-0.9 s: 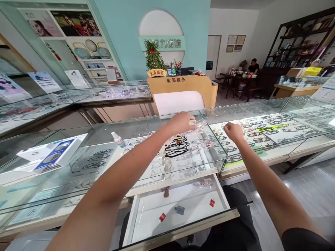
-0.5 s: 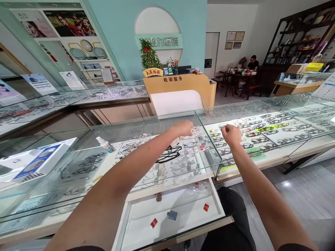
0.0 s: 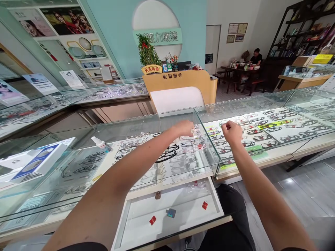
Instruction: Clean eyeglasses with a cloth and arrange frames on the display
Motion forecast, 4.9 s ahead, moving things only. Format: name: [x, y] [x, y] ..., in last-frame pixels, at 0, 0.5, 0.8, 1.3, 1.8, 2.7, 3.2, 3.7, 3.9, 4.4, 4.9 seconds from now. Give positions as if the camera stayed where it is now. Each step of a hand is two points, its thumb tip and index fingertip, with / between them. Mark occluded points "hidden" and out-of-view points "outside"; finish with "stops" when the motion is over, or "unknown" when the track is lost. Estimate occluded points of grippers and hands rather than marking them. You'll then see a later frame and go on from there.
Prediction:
translucent pink eyeglasses: hidden [189, 133] [189, 132] [191, 129] [181, 126] [89, 134] [85, 140] [99, 138] [100, 139] [100, 140] [88, 138]
beige cleaning cloth: [175, 141] [176, 138] [178, 138] [178, 136] [163, 142] [67, 188] [51, 201] [63, 198] [64, 199] [68, 197] [73, 189]
left hand: [191, 136]/[192, 131] [188, 134]/[188, 129] [188, 136]/[188, 129] [188, 131]/[189, 128] [179, 126]/[177, 128] [86, 140]/[97, 141] [82, 152]/[90, 150] [84, 148]/[101, 143] [87, 146]/[102, 144] [92, 147]/[102, 145] [89, 143]/[103, 139]
right hand: [225, 126]/[226, 130] [225, 125]/[225, 130] [225, 125]/[224, 130] [226, 126]/[225, 130] [225, 127]/[225, 131] [118, 122]/[124, 138] [122, 125]/[125, 141] [126, 149]/[136, 128] [118, 146]/[138, 131] [125, 140]/[123, 148] [108, 146]/[107, 149]

